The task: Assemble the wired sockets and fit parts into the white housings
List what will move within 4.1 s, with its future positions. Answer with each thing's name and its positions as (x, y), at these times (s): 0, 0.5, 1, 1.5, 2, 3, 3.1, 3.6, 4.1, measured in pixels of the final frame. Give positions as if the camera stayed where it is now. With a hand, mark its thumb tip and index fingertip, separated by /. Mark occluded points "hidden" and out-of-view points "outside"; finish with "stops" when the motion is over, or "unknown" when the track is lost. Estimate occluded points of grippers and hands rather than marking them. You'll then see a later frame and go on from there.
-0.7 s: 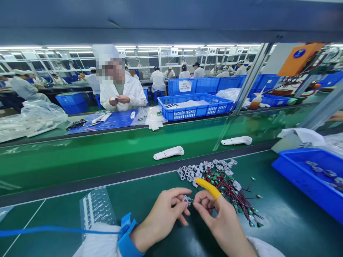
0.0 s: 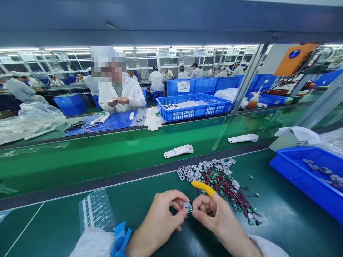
gray plastic socket: (186, 206) (190, 204) (208, 185) hidden hidden hidden hidden hidden hidden
small green board with wires: (190, 210) (193, 205) (210, 186) hidden hidden hidden hidden hidden hidden
gray plastic socket: hidden hidden hidden (183, 179) (183, 185) (186, 203) (185, 205) (189, 199) hidden
small green board with wires: hidden hidden hidden hidden hidden hidden hidden (195, 195) (209, 184)
left hand: (187, 209)/(191, 204) (196, 209)/(193, 203) (196, 199)/(198, 184) (182, 182)/(189, 176) (183, 190)/(188, 179) (196, 195)/(186, 204) (195, 193)/(188, 202) (194, 193)/(192, 198) (200, 219)/(201, 209)
right hand: (190, 207)/(195, 206) (196, 203)/(192, 196) (217, 185)/(213, 180) (250, 174)/(255, 178) (241, 174)/(242, 176) (204, 200)/(196, 195) (204, 201)/(193, 198) (199, 193)/(202, 196) (210, 181)/(212, 185)

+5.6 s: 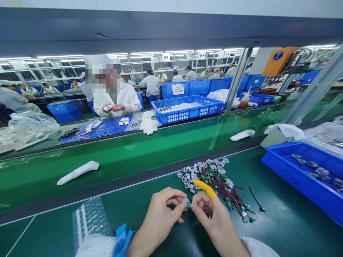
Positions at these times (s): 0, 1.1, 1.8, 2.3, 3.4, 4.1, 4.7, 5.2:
gray plastic socket: (185, 202) (258, 157) hidden hidden hidden hidden hidden hidden
small green board with wires: (189, 206) (264, 158) hidden hidden hidden hidden hidden hidden
gray plastic socket: hidden (180, 175) (177, 183) (181, 201) (181, 207) hidden hidden hidden
small green board with wires: hidden hidden (210, 178) (185, 205) (185, 208) hidden hidden hidden
left hand: (189, 202)/(188, 199) (180, 184)/(185, 173) (177, 176)/(180, 178) (184, 200)/(184, 197) (186, 208)/(189, 203) (167, 191)/(170, 182) (80, 215)/(83, 211) (74, 219)/(72, 210)
right hand: (192, 200)/(195, 206) (267, 162)/(267, 156) (216, 177)/(215, 182) (189, 203)/(188, 198) (188, 205)/(189, 200) unknown

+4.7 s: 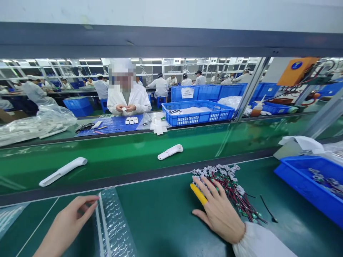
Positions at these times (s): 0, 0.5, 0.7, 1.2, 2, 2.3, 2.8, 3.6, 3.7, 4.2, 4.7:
clear film sheet with white strips: (113, 226) (113, 226) (113, 226) (97, 238) (90, 229) (93, 227) (73, 240) (71, 238) (65, 240) (81, 235) (80, 238)
white plastic housing: (170, 151) (170, 151) (173, 152) (116, 186) (77, 201) (77, 201) (77, 201) (115, 189) (121, 188) (103, 224) (114, 224)
left hand: (98, 202)/(98, 199) (92, 205)/(88, 197) (98, 208)/(98, 197) (93, 216)/(91, 211) (97, 240)/(104, 240) (105, 244)/(111, 242) (90, 228)/(96, 226) (81, 224)/(62, 216) (74, 226)/(53, 212) (93, 231)/(99, 211) (99, 237)/(100, 224)
right hand: (189, 207)/(192, 189) (193, 158)/(185, 155) (188, 148)/(184, 146) (144, 182)/(143, 183) (102, 203)/(113, 203) (101, 192)/(110, 194) (104, 219)/(102, 222) (131, 191)/(132, 196) (137, 188)/(137, 194) (127, 216)/(131, 221) (142, 206)/(135, 210)

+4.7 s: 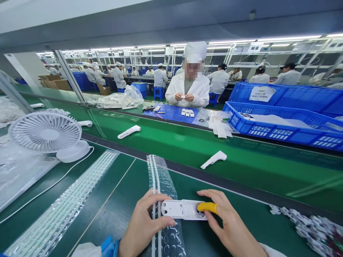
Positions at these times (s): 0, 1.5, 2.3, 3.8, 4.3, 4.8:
clear film sheet with white strips: (165, 206) (162, 202) (148, 195) (152, 195) (146, 200) (157, 199)
white plastic housing: (186, 210) (192, 202) (304, 181) stops
white plastic housing: (214, 159) (214, 159) (269, 176) (180, 183) (179, 182) (185, 209)
left hand: (174, 213)/(172, 201) (172, 211)/(170, 196) (149, 185)/(147, 174) (165, 202)/(163, 184) (151, 192)/(157, 188) (171, 211)/(172, 198)
right hand: (209, 208)/(199, 206) (212, 199)/(206, 187) (278, 170)/(277, 174) (173, 201)/(170, 205) (192, 194)/(190, 201) (205, 222)/(196, 209)

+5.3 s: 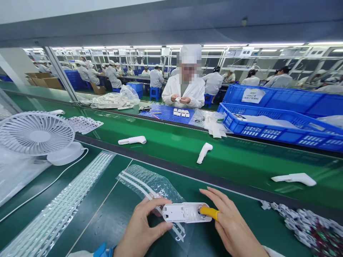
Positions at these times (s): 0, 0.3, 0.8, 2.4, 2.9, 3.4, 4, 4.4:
clear film sheet with white strips: (154, 197) (154, 198) (155, 198) (141, 189) (135, 186) (130, 183) (142, 188) (146, 192)
white plastic housing: (187, 213) (188, 214) (188, 215) (257, 173) stops
white plastic housing: (204, 152) (204, 152) (204, 152) (254, 166) (256, 144) (176, 228) (172, 228) (172, 228)
white plastic housing: (132, 141) (132, 141) (132, 141) (132, 141) (132, 141) (132, 141) (186, 161) (175, 182)
left hand: (170, 220)/(172, 203) (171, 221)/(172, 204) (171, 222)/(173, 206) (157, 196)/(154, 191) unknown
right hand: (214, 211)/(199, 204) (216, 214)/(199, 213) (220, 217)/(205, 217) (250, 161)/(245, 156) (260, 157)/(259, 157) (177, 230)/(183, 229) (197, 165)/(199, 168) (185, 188)/(184, 186)

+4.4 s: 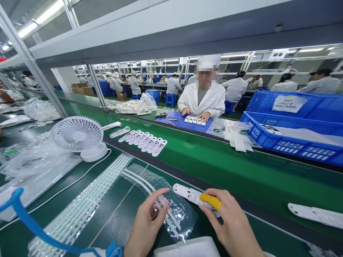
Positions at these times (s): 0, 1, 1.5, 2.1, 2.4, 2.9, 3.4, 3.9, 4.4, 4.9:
white plastic housing: (196, 197) (194, 196) (196, 203) (195, 211) (195, 212) (194, 211) (196, 211) (200, 216) (206, 218) (292, 193)
left hand: (170, 202)/(170, 189) (166, 199)/(169, 197) (173, 208)/(172, 192) (177, 213)/(175, 209) (178, 215)/(175, 213) (177, 213)/(175, 213) (178, 212)/(177, 217) (181, 218)/(179, 223) (179, 214)/(178, 218) (172, 206)/(170, 194)
right hand: (203, 204)/(202, 202) (199, 203)/(197, 209) (207, 220)/(203, 221) (212, 213)/(210, 215) (218, 213)/(206, 209) (229, 216)/(213, 219) (216, 217)/(209, 201) (222, 224)/(213, 207) (231, 224)/(223, 208) (310, 194)/(316, 207)

